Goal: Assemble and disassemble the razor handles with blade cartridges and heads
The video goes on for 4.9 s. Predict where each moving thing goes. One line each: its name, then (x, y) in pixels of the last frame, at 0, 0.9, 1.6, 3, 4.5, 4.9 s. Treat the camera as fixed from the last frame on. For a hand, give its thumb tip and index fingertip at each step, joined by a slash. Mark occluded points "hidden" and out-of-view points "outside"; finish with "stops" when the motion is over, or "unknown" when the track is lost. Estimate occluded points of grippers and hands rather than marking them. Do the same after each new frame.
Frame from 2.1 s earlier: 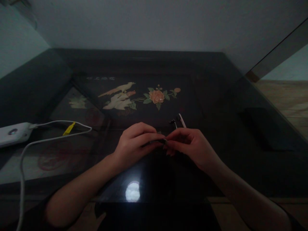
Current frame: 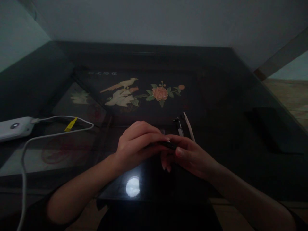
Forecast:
silver and black razor handle: (180, 131) (180, 131) (180, 131) (165, 135) (171, 125) (172, 127)
dark razor blade cartridge: (170, 146) (174, 136) (194, 111) (200, 107) (201, 119) (202, 123)
clear plastic cartridge case: (162, 135) (161, 138) hidden (165, 141) stops
left hand: (167, 147)/(169, 141) (163, 143)/(169, 134) (177, 138)/(174, 138) (175, 126)/(171, 129) (170, 128)/(172, 127) (171, 129)/(172, 128)
right hand: (175, 151)/(160, 145) (177, 147)/(168, 131) (194, 115)/(189, 108) (199, 111)/(195, 103) (194, 132)/(197, 108) (193, 136)/(197, 111)

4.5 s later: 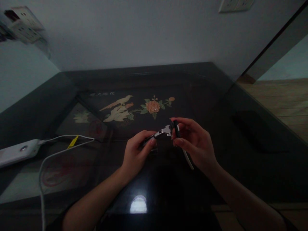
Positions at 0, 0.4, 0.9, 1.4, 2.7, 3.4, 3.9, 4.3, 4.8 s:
dark razor blade cartridge: (176, 129) (176, 132) (174, 135) stops
right hand: (171, 140)/(172, 120) (170, 143)/(171, 123) (170, 146)/(169, 124) (169, 146)/(170, 125) (168, 152)/(173, 128) (168, 150)/(170, 129) (167, 146)/(169, 126) (169, 147)/(170, 126) (170, 148)/(170, 128)

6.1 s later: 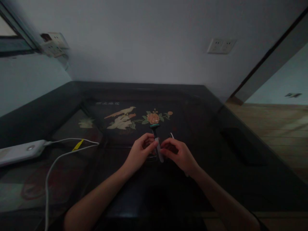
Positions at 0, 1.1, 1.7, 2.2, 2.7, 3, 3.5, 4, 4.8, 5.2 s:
silver and black razor handle: (158, 146) (203, 152) (194, 157) stops
long white razor handle: (172, 136) (172, 136) (183, 156) (183, 157) (179, 149) stops
dark razor blade cartridge: (154, 126) (195, 132) (184, 140) stops
clear plastic cartridge case: (152, 156) (152, 156) (152, 156) (152, 156) (152, 156) (150, 155) (168, 149) (205, 155) (202, 153) (201, 152)
left hand: (160, 141)/(158, 140) (176, 169)/(183, 167) (175, 170)/(184, 159) (177, 173)/(185, 161) (183, 186)/(192, 185) (184, 200)/(190, 199) (183, 196)/(189, 194) (175, 174)/(186, 178) (164, 147)/(166, 152) (164, 149)/(159, 163)
right hand: (159, 149)/(160, 148) (199, 149)/(198, 140) (190, 154)/(189, 148) (190, 156)/(191, 152) (186, 146)/(186, 148) (153, 165)/(145, 148) (169, 155)/(163, 143) (207, 160)/(203, 149) (190, 147)/(190, 156) (160, 152)/(166, 167)

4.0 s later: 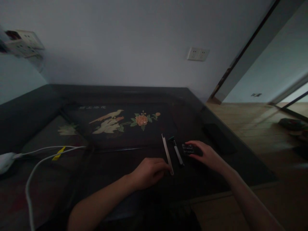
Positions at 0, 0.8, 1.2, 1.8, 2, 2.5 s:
left hand: (162, 171)/(172, 172) (151, 145)/(153, 151) (151, 148)/(147, 162) stops
right hand: (191, 154)/(187, 144) (173, 143)/(174, 151) (147, 151)/(153, 165) (148, 151)/(150, 165) stops

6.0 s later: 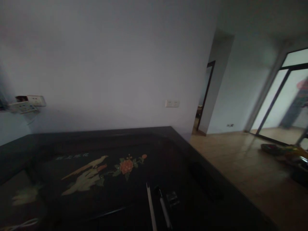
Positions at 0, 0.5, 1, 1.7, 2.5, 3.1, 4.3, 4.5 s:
silver and black razor handle: (164, 210) (164, 210) (164, 210) (164, 210) (164, 210) (164, 210) (146, 215) (124, 223)
long white razor handle: (152, 209) (152, 209) (152, 209) (153, 221) (135, 227) (121, 223) (91, 225) (93, 225)
dark razor blade cartridge: (158, 188) (158, 188) (158, 188) (158, 188) (158, 188) (158, 188) (143, 188) (129, 190)

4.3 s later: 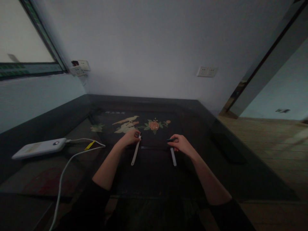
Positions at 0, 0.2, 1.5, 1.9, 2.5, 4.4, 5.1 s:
silver and black razor handle: (173, 155) (158, 155) (148, 154) stops
dark razor blade cartridge: (170, 141) (160, 139) (149, 142) stops
clear plastic cartridge case: (193, 153) (193, 153) (194, 153) (161, 151) (159, 150) stops
left hand: (141, 137)/(141, 135) (144, 137)/(143, 135) (146, 135)/(147, 132) (152, 141)/(151, 139) (151, 142)/(151, 141) (138, 129)/(137, 127) (139, 131)/(137, 128)
right hand: (168, 144)/(169, 143) (156, 142)/(156, 142) (199, 160)/(195, 149) (162, 158)/(161, 150) (157, 159)/(158, 148) unknown

